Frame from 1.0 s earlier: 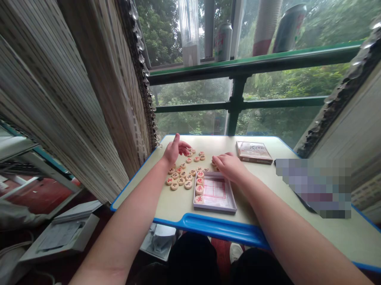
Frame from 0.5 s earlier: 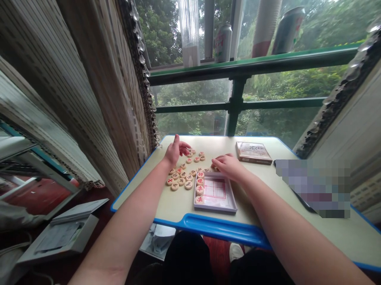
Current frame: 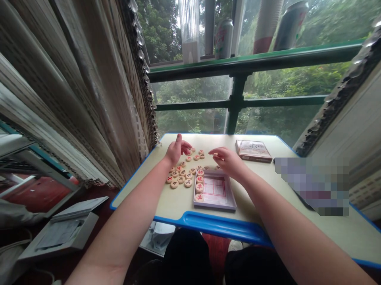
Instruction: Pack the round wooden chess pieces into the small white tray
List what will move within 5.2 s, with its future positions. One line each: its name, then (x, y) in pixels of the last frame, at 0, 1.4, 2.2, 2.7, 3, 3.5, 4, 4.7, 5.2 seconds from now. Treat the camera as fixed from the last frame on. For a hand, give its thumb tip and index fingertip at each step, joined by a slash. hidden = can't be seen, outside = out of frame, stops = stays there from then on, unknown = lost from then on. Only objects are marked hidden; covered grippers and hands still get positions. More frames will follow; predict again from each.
round wooden chess piece with red character: (215, 158) (206, 193) (210, 190) (213, 190) (213, 190) (207, 191) (201, 192) (203, 195) (202, 195)
left hand: (178, 133)/(192, 148) (189, 140)/(193, 155) (194, 144)/(193, 156) (191, 141)/(194, 156) (192, 141)/(193, 155) (194, 143)/(193, 157) unknown
right hand: (214, 156)/(208, 154) (211, 198)/(209, 188) (213, 190)/(207, 183) (219, 192)/(208, 190) (215, 195)/(210, 183) (209, 195)/(205, 192) (203, 198)/(202, 196) (201, 196)/(206, 197) (201, 194)/(208, 198)

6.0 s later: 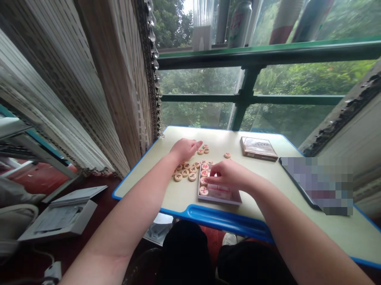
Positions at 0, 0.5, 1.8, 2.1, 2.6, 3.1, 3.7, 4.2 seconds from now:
round wooden chess piece with red character: hidden hidden (225, 159) (225, 160) (222, 167) (219, 174) (215, 182) (213, 181)
round wooden chess piece with red character: hidden hidden (201, 153) (201, 153) (199, 147) (201, 144) (210, 154) (206, 152)
left hand: (203, 141)/(197, 152) (202, 142)/(196, 153) (205, 156)/(204, 155) (205, 155)/(205, 154) (202, 148)/(202, 144) (205, 145)/(202, 141) (213, 158)/(213, 154) (210, 154)/(210, 150)
right hand: (205, 179)/(213, 181) (205, 179)/(211, 182) (225, 154)/(225, 156) (225, 156)/(226, 157) (219, 168)/(221, 169) (219, 175)/(220, 175) (218, 183)/(219, 183) (217, 182)/(219, 181)

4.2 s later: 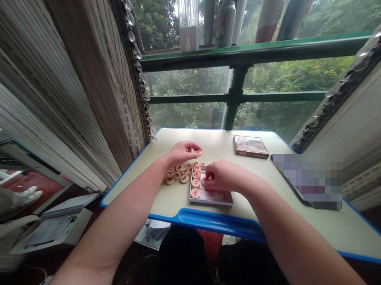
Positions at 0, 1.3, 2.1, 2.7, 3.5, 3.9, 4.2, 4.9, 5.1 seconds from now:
round wooden chess piece with red character: (198, 153) (213, 150) (212, 151) (214, 149) (213, 147) (197, 152) (197, 152) (204, 154) (212, 145)
left hand: (201, 155)/(201, 151) (173, 147)/(176, 147) (165, 156)/(168, 154) (170, 157)/(172, 157) (195, 154)/(191, 153) (194, 153)/(189, 153) (187, 148)/(188, 153) (173, 175)/(169, 174) (172, 178)/(172, 174)
right hand: (208, 183)/(210, 182) (212, 150)/(208, 149) (210, 151)/(209, 150) (213, 148)/(211, 147) (211, 147)/(209, 151) (193, 162)/(191, 153) (196, 159)/(195, 153) (205, 157)/(204, 154) (210, 146)/(209, 147)

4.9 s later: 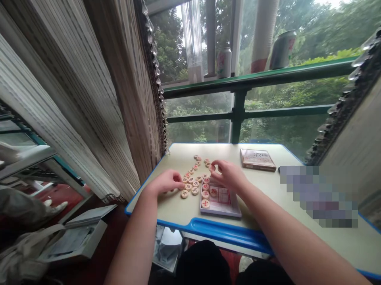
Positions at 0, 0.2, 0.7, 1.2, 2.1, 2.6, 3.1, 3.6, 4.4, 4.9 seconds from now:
round wooden chess piece with red character: (213, 168) (219, 160) (224, 156) (215, 162) (217, 165) (221, 183) (214, 184) stops
round wooden chess piece with red character: (182, 184) (183, 186) (203, 177) (215, 183) (214, 187) (214, 185) hidden hidden hidden hidden
left hand: (185, 187)/(181, 186) (185, 190)/(184, 186) (204, 179)/(201, 175) (219, 187)/(215, 185) (213, 184)/(216, 186) (211, 180)/(215, 184) (210, 172)/(214, 175) (210, 171)/(214, 174) stops
right hand: (213, 170)/(212, 167) (217, 161)/(217, 162) (224, 154)/(222, 159) (215, 160)/(215, 164) (217, 164)/(217, 166) (221, 185)/(222, 184) (218, 187)/(215, 182) (218, 186)/(213, 184) (216, 185)/(212, 183) (215, 187)/(211, 182)

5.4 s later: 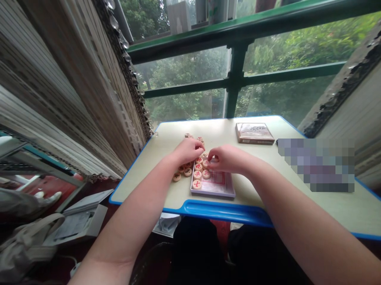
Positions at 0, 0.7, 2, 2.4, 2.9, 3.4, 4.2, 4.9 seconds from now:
round wooden chess piece with red character: hidden hidden hidden hidden hidden hidden (193, 139) (209, 146)
left hand: (201, 150)/(204, 152) (201, 150)/(204, 153) (199, 149)/(202, 151) (197, 140)/(200, 138) (182, 137)/(187, 133) (193, 139)/(195, 137) (197, 139)/(193, 136) (212, 146)/(209, 142)
right hand: (208, 166)/(209, 162) (208, 168)/(207, 162) (210, 163)/(207, 157) (220, 141)/(218, 134) (212, 146)/(212, 145) (210, 144)/(212, 142) (210, 148)/(208, 143) (211, 150)/(211, 146)

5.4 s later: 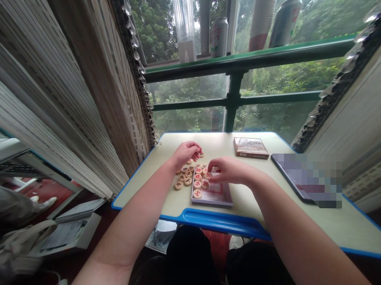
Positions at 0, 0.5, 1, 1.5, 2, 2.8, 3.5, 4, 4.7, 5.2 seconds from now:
round wooden chess piece with red character: (208, 174) (209, 177) (211, 179) (210, 179) (210, 180) (212, 179) (205, 183) (203, 187) stops
left hand: (200, 149)/(201, 149) (200, 150)/(201, 150) (205, 175)/(210, 153) (204, 183)/(212, 159) (205, 181)/(213, 161) (198, 169)/(212, 159) (198, 169)/(210, 160) (198, 162)/(209, 156) (190, 148)/(195, 147) (187, 146)/(192, 146)
right hand: (210, 179)/(209, 173) (212, 181)/(209, 176) (213, 184)/(213, 180) (210, 183)/(215, 180) (210, 182)/(214, 181) (210, 181)/(214, 179) (210, 189)/(205, 186) (207, 188)/(207, 185) (201, 172)/(206, 179) (207, 167)/(208, 167)

